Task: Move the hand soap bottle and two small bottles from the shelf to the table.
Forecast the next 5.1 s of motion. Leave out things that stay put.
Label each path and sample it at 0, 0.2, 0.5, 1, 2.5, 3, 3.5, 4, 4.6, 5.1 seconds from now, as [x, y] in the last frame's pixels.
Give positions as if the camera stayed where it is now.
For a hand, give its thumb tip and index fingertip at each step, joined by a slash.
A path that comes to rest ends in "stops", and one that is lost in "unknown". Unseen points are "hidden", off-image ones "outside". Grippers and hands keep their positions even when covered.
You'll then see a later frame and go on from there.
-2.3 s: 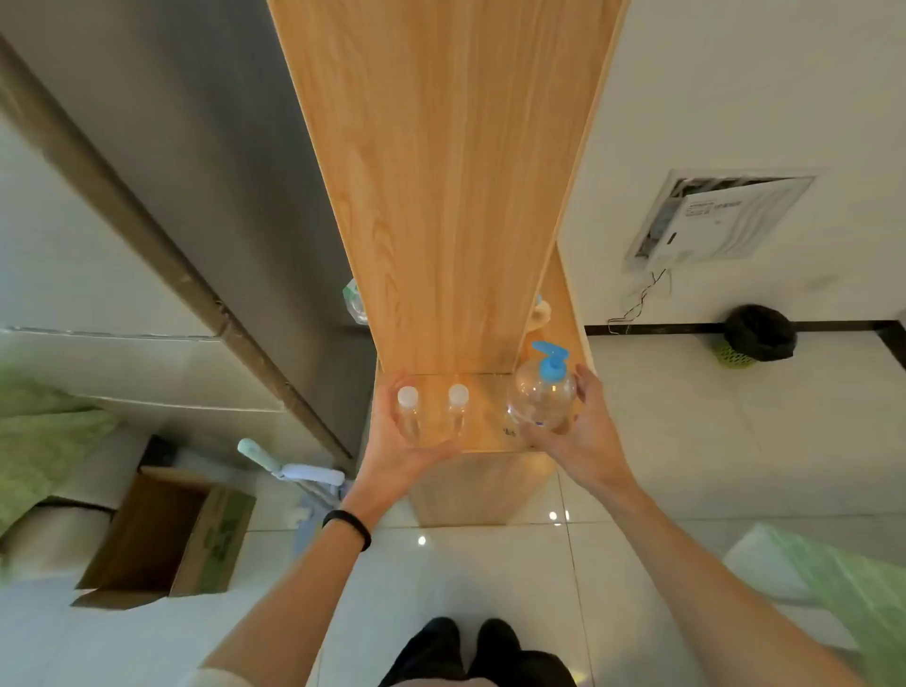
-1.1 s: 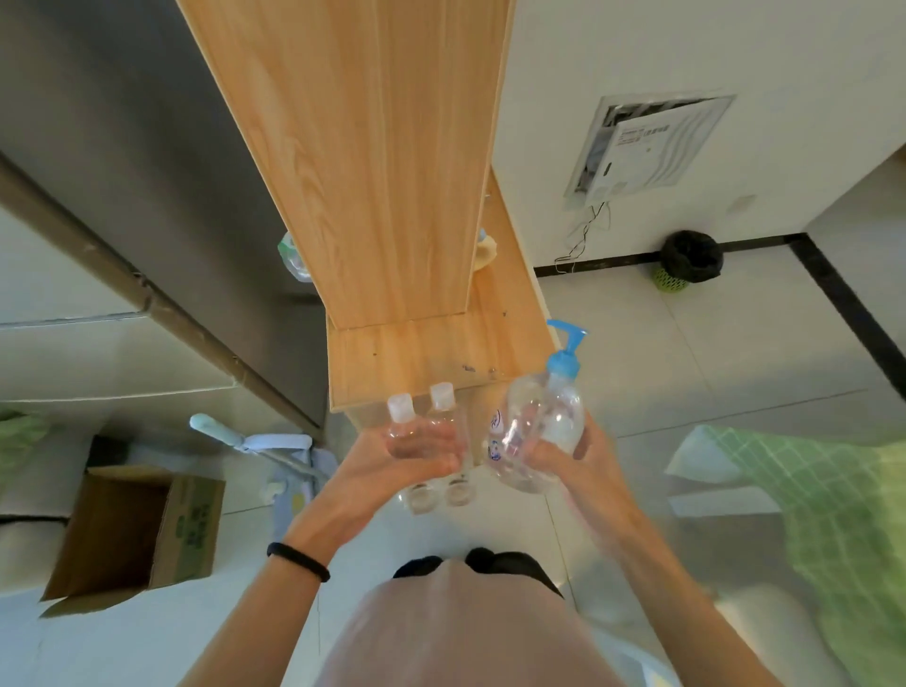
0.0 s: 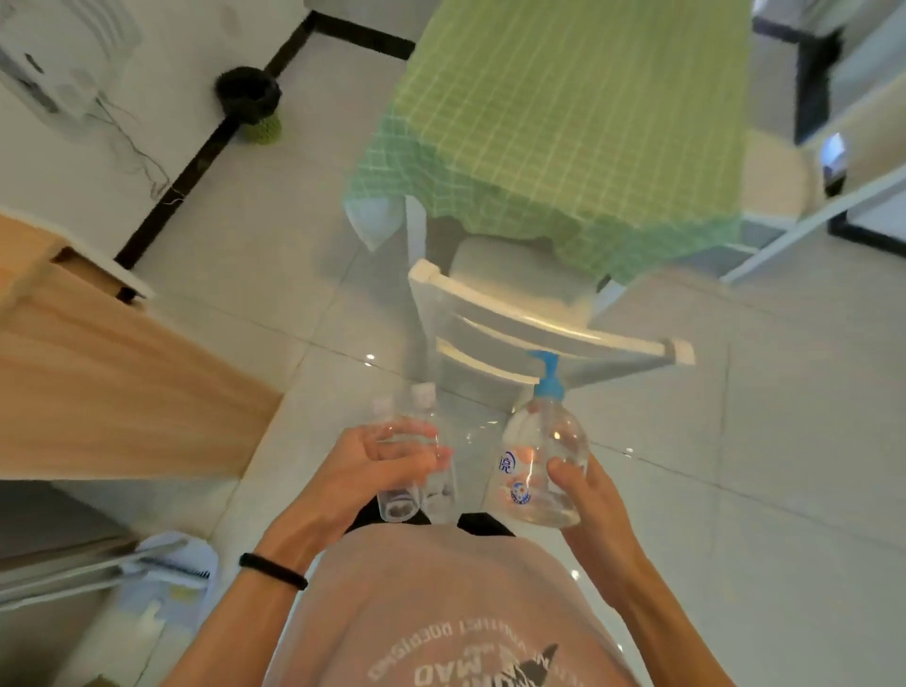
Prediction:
clear hand soap bottle with blue pump: [538, 455] [704, 544] [879, 652] outside outside outside outside outside outside outside
small clear plastic bottle: [394, 463] [545, 495] [694, 501] [774, 402] outside [898, 79] [879, 34] [826, 29] [765, 34] [672, 7]
small clear plastic bottle: [433, 455] [589, 500] [732, 534] [812, 421] outside outside [899, 14] [841, 7] [773, 12] outside
small translucent white bottle cap: [382, 407] [550, 441] [712, 465] [803, 361] outside [893, 50] [862, 11] [809, 7] [751, 21] outside
left hand: [443, 461]/[440, 432] [605, 514]/[589, 478] [736, 555]/[723, 521] [827, 433]/[809, 416] outside outside/[904, 84] outside/[870, 33] [852, 6]/[815, 24] [783, 16]/[761, 27] [684, 1]/outside
right hand: [549, 464]/[540, 417] [713, 559]/[688, 503] [894, 668]/[824, 607] outside outside outside outside/[888, 11] outside outside outside

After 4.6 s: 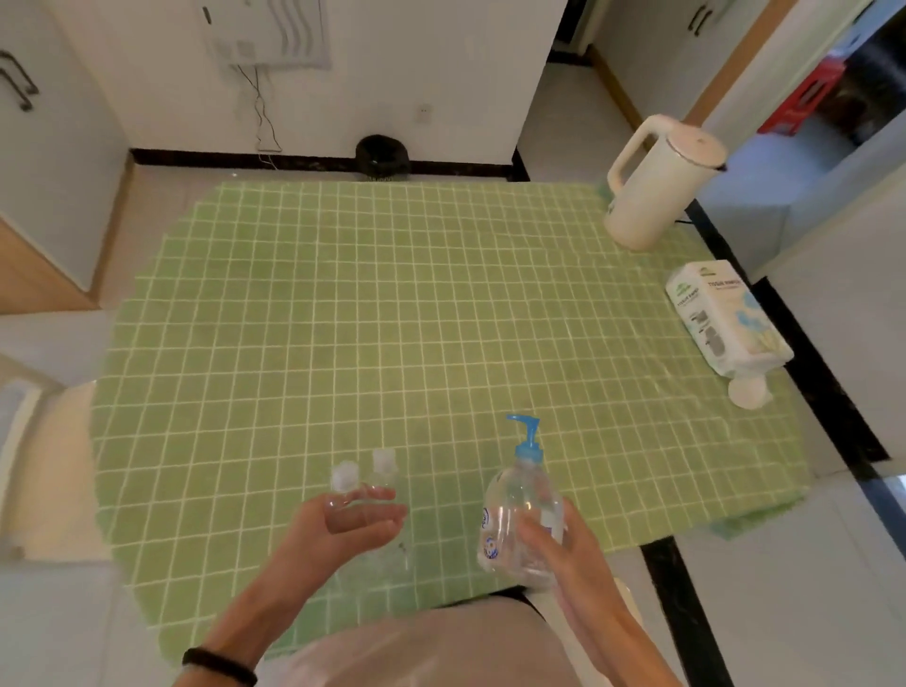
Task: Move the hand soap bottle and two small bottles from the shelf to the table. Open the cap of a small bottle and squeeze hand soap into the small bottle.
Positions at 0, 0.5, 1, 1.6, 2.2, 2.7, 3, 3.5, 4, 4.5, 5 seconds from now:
clear hand soap bottle with blue pump: [522, 513] [637, 386] [635, 372] [638, 381] [638, 381] [638, 381] [638, 381] [638, 381] [638, 381] [638, 381] [633, 388]
small clear plastic bottle: [351, 521] [528, 398] [548, 371] [546, 391] [613, 454] [599, 451] [604, 450] [584, 435] stops
small clear plastic bottle: [386, 510] [553, 392] [572, 370] stops
small translucent white bottle cap: [345, 477] [528, 381] [555, 358] [565, 382] [667, 454] [633, 440] [639, 440] [681, 425] [675, 405] [674, 412] hidden
left hand: [393, 536]/[402, 514] [557, 411]/[552, 385] [569, 387]/[567, 361] [570, 400]/[558, 369] [635, 462]/[619, 441] [616, 461]/[603, 435] [620, 457]/[612, 434] [604, 447]/[588, 423] [605, 450]/[590, 418] [614, 452]/[591, 419] [603, 450]/[591, 420]
right hand: [512, 526]/[520, 480] [619, 421]/[629, 379] [621, 399]/[630, 349] [675, 399]/[680, 382] [646, 453]/[645, 451] [628, 434]/[630, 405] [628, 436]/[629, 412] [655, 418]/[663, 413] [654, 403]/[661, 395] [681, 366]/[670, 352] [662, 339]/[644, 376]

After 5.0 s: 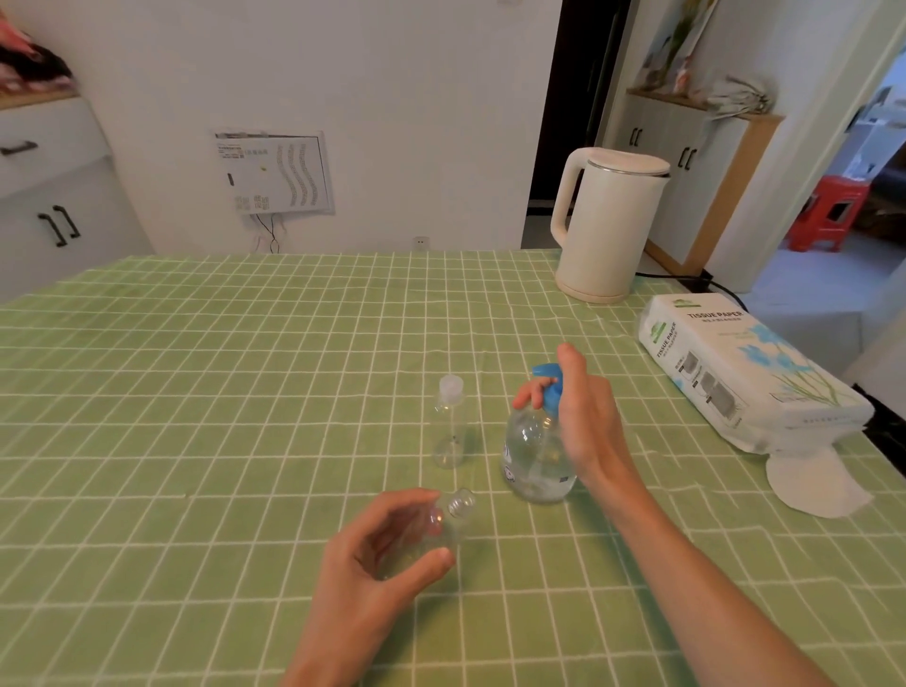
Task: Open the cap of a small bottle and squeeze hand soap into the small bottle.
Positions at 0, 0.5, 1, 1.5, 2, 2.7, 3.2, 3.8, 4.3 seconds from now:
clear hand soap bottle with blue pump: [541, 448] [536, 527] [530, 527] [528, 529] stops
small clear plastic bottle: [422, 530] [431, 494] [460, 480] [459, 481] [451, 487] [447, 486] [442, 482] [446, 485] [449, 485]
left hand: [453, 560]/[437, 495] [459, 519]/[445, 459] [489, 500]/[475, 440] [500, 500]/[487, 435] [491, 507]/[478, 442] stops
right hand: [562, 347]/[540, 414] [576, 423]/[525, 489] [569, 427]/[514, 485] [560, 431]/[524, 493] [562, 422]/[507, 490] [564, 427]/[512, 499] [561, 432]/[521, 502] [562, 434]/[529, 504] [553, 442]/[520, 503]

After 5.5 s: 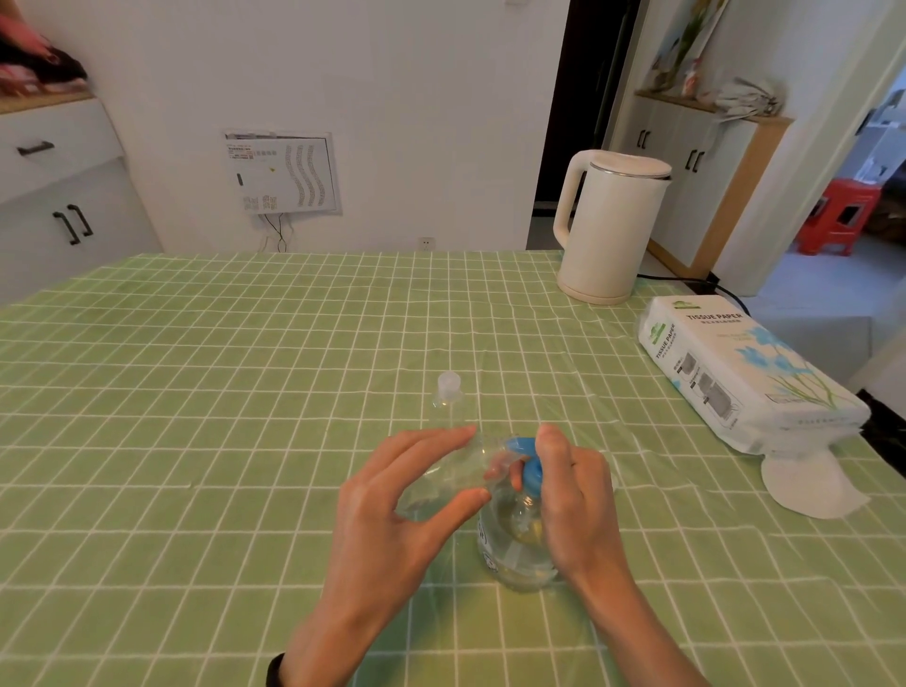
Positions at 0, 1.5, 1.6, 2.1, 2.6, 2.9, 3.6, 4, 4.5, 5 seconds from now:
right hand: [549, 427]/[512, 495] [546, 434]/[495, 488] [546, 434]/[498, 492] [547, 429]/[506, 495] [548, 424]/[508, 497] [543, 434]/[498, 490] [541, 436]/[504, 492] [551, 423]/[493, 485] [547, 422]/[498, 491] [524, 347]/[512, 401]

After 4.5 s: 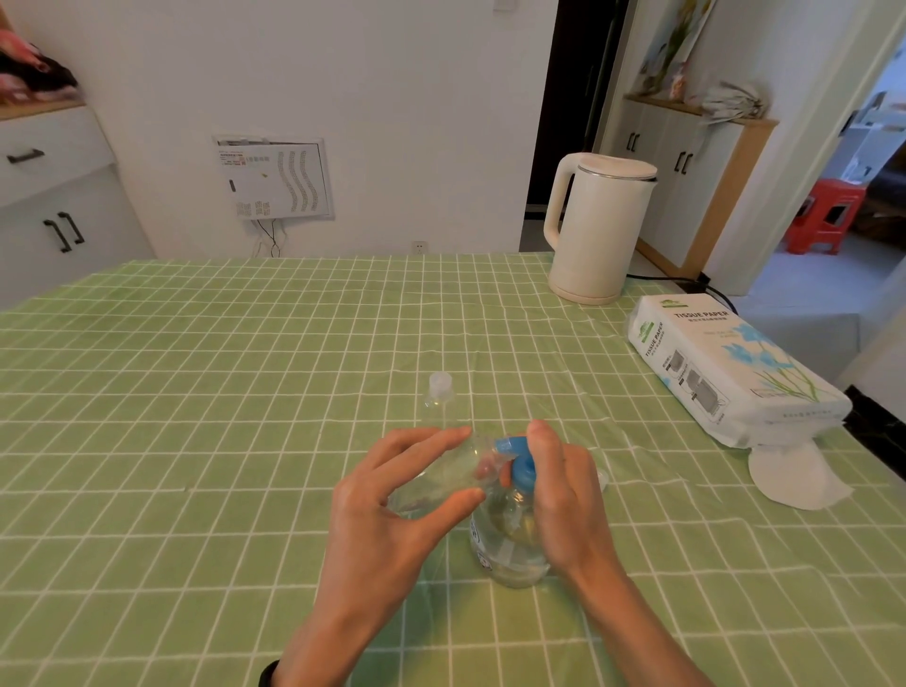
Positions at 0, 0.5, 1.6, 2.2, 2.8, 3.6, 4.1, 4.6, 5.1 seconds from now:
right hand: [535, 418]/[489, 487] [512, 345]/[503, 399] [509, 380]/[509, 419] [502, 366]/[502, 411] [501, 358]/[502, 402] [497, 362]/[509, 340] [498, 371]/[508, 357] [501, 380]/[496, 379] [509, 363]/[499, 379]

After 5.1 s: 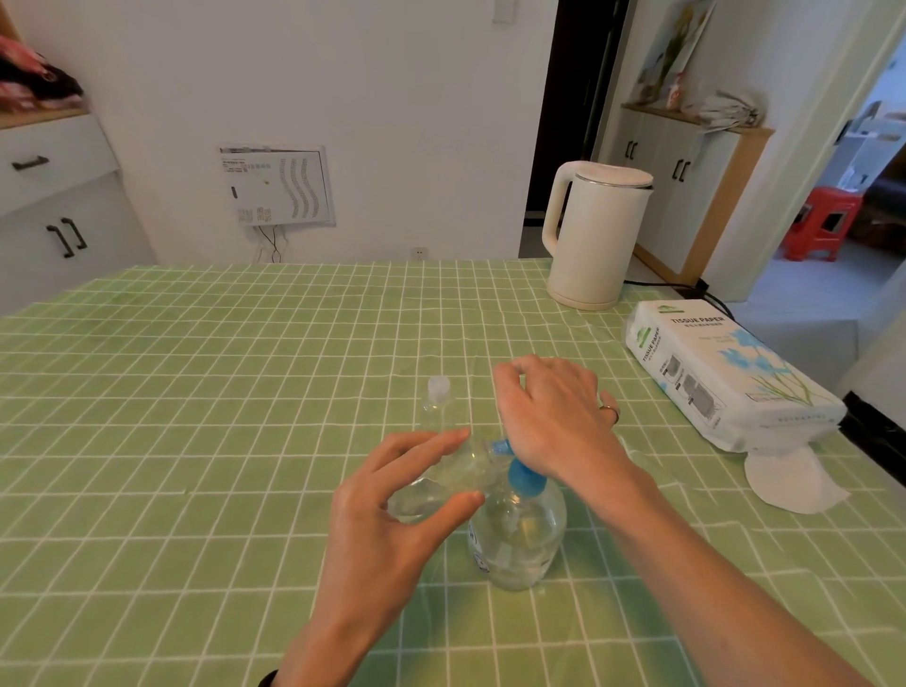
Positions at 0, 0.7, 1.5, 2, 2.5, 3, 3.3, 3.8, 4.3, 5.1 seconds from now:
right hand: [506, 367]/[497, 383] [501, 368]/[504, 363] [501, 375]/[494, 386] [498, 366]/[497, 380] [500, 385]/[495, 401] [499, 380]/[493, 396] [501, 380]/[497, 397] [498, 378]/[490, 404] [495, 361]/[493, 384] [500, 362]/[496, 393]

